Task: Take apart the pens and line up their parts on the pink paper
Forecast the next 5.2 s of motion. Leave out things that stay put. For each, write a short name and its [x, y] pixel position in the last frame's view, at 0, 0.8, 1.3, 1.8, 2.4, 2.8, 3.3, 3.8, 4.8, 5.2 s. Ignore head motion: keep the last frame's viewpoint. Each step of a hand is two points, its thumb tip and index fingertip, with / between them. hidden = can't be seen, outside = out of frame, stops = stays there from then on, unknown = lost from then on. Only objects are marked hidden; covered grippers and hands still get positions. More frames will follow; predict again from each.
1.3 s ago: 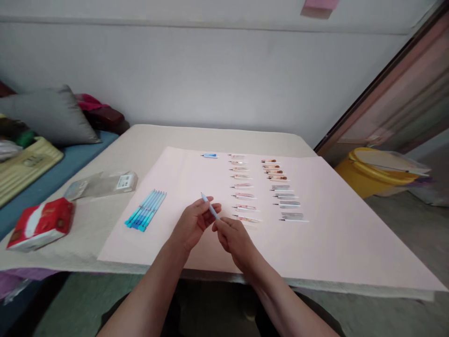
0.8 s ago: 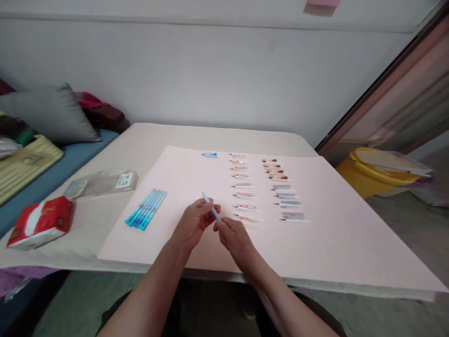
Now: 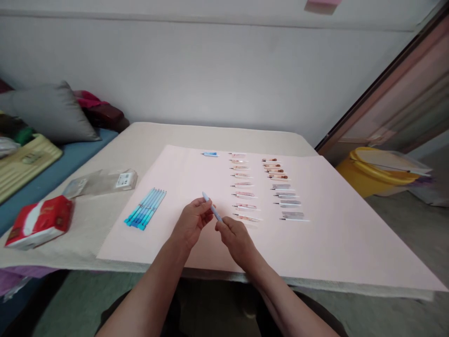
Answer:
light blue pen: [213, 208] [211, 209] [208, 210] [218, 212] [225, 206] [219, 212] [219, 211] [217, 216] [217, 214] [203, 178]
left hand: [210, 202]/[210, 201] [209, 202]/[208, 200] [199, 199]/[199, 201] [212, 205]/[211, 208] [207, 204]/[206, 204] [216, 209]/[215, 207] [217, 210]/[215, 208] [213, 210]/[213, 210] [224, 217]/[224, 213] [207, 204]/[204, 202]
right hand: [220, 221]/[219, 232] [218, 224]/[218, 235] [219, 222]/[218, 233] [226, 216]/[225, 225] [240, 213]/[238, 214] [234, 216]/[231, 219] [232, 217]/[229, 223] [230, 216]/[229, 224] [225, 225]/[219, 223] [212, 187]/[210, 187]

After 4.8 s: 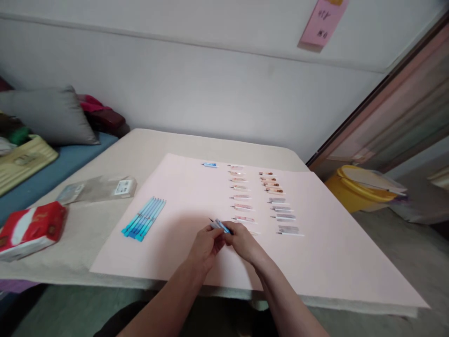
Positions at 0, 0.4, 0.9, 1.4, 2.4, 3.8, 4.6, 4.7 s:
light blue pen: [220, 226] [205, 189] [204, 169] [204, 169] [202, 167] [211, 170] stops
turquoise pen: hidden hidden hidden hidden hidden [144, 218] [213, 218] [214, 218]
left hand: [224, 228]/[224, 224] [209, 214]/[205, 213] [207, 211]/[204, 209] [208, 212]/[204, 210] [202, 210]/[200, 208] [161, 211]/[162, 209] [212, 214]/[209, 215] [211, 211]/[211, 212]
right hand: [226, 236]/[219, 234] [212, 197]/[210, 197] [209, 173]/[208, 172] [210, 171]/[209, 170] [208, 168]/[206, 166] [216, 246]/[211, 244] [214, 223]/[210, 229] [216, 224]/[213, 230]

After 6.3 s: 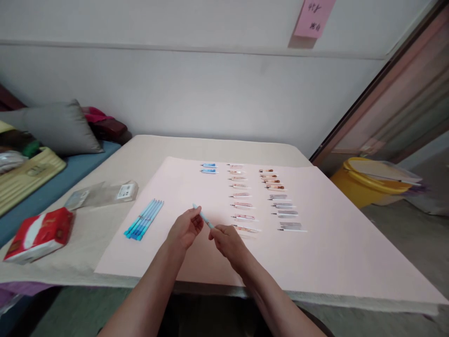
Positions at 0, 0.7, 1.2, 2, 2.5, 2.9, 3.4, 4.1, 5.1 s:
turquoise pen: [206, 219] [203, 218] [207, 216] [223, 215] [221, 219] [218, 218] [220, 229] [221, 231] [213, 220]
left hand: [200, 208]/[198, 209] [193, 206]/[191, 208] [196, 209]/[194, 210] [192, 214]/[190, 212] [215, 219]/[212, 216] [210, 215]/[209, 214] [213, 221]/[211, 223] [220, 221]/[217, 222] [215, 216]/[213, 218]
right hand: [214, 232]/[212, 239] [215, 232]/[213, 239] [223, 222]/[221, 229] [240, 211]/[239, 220] [234, 215]/[233, 224] [229, 220]/[230, 229] [226, 223]/[224, 231] [219, 226]/[224, 238] [219, 226]/[215, 222]

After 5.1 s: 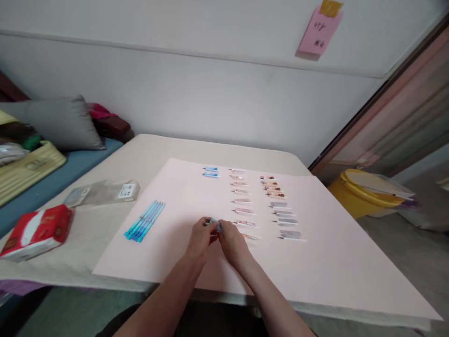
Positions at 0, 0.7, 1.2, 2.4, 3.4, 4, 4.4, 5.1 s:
turquoise pen: [215, 225] [203, 186] [206, 179] [209, 181] stops
turquoise pen: hidden hidden hidden hidden hidden hidden [147, 219] [213, 228]
left hand: [219, 221]/[216, 222] [196, 207]/[193, 206] [193, 206]/[190, 205] [191, 205]/[189, 204] [186, 215]/[186, 212] [161, 213]/[157, 212] [161, 216]/[158, 219] [210, 213]/[211, 212]
right hand: [221, 231]/[217, 227] [212, 188]/[209, 188] [210, 182]/[209, 180] [208, 191]/[207, 192] [216, 255]/[210, 250] [219, 254]/[213, 251] [218, 255]/[213, 251] [216, 229]/[211, 236]

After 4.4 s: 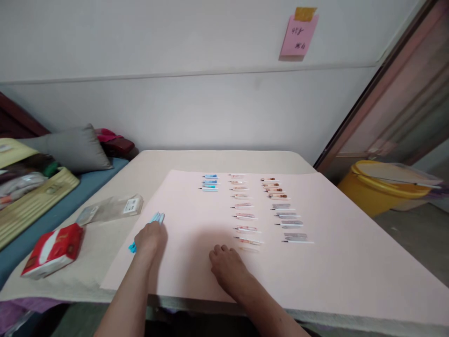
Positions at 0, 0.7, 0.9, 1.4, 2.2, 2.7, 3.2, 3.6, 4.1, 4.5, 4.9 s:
turquoise pen: [149, 231] [208, 236] [207, 234] [207, 226] [207, 227] [209, 233] [215, 232] [218, 230] [222, 226] [228, 222] [242, 217]
pale turquoise pen barrel: hidden hidden hidden hidden hidden [185, 217] [194, 220] [184, 218] [185, 219] [192, 222] hidden
thin pen refill: hidden hidden hidden hidden hidden [201, 227] [208, 233] [207, 229] [212, 224] [218, 219] [232, 213]
left hand: [162, 228]/[160, 231] [204, 221]/[206, 220] [198, 218]/[201, 215] [203, 219]/[204, 217] [203, 220]/[203, 215] [184, 215]/[182, 214] [194, 218]/[193, 216] [183, 216]/[181, 215] [185, 218]/[183, 216] [194, 219]/[191, 217] [210, 224]/[214, 215]
right hand: [218, 263]/[213, 260] [210, 237]/[207, 244] [212, 236]/[205, 242] [211, 237]/[211, 244] [214, 237]/[213, 245] [212, 237]/[212, 247] [216, 231]/[216, 240] [218, 231]/[221, 236] [222, 228]/[225, 232] [228, 224]/[231, 230] [243, 219]/[245, 226]

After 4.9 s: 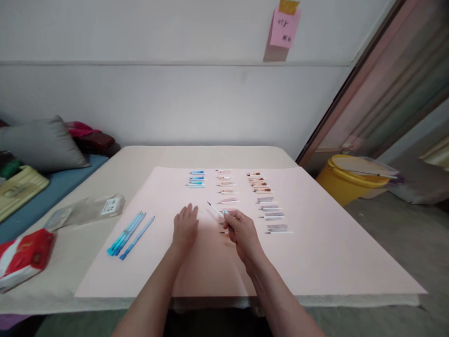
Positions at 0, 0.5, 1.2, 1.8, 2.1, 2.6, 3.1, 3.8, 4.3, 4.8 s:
turquoise pen: [225, 213] [230, 214] [221, 218] [219, 219] [220, 219] [216, 223] [215, 222] [215, 224] [213, 222] [217, 220]
pale turquoise pen barrel: hidden hidden hidden [191, 232] [191, 232] [191, 232] hidden hidden hidden [188, 224]
thin pen refill: [215, 210] [219, 211] [211, 216] [209, 217] [209, 217] [207, 221] [207, 221] [206, 223] [206, 220] [205, 213]
left hand: [196, 221]/[199, 212] [198, 221]/[204, 224] [195, 209]/[196, 208] [197, 210]/[196, 209] [197, 210]/[197, 210] [198, 209]/[198, 204] [202, 210]/[199, 201] [200, 211]/[197, 202] [201, 212]/[198, 201] [191, 229]/[186, 223]
right hand: [226, 215]/[228, 221] [231, 218]/[233, 225] [222, 220]/[222, 226] [220, 221]/[222, 226] [220, 221]/[221, 226] [218, 230]/[218, 233] [216, 227]/[216, 230] [216, 229]/[216, 232] [214, 227]/[214, 229] [217, 225]/[217, 228]

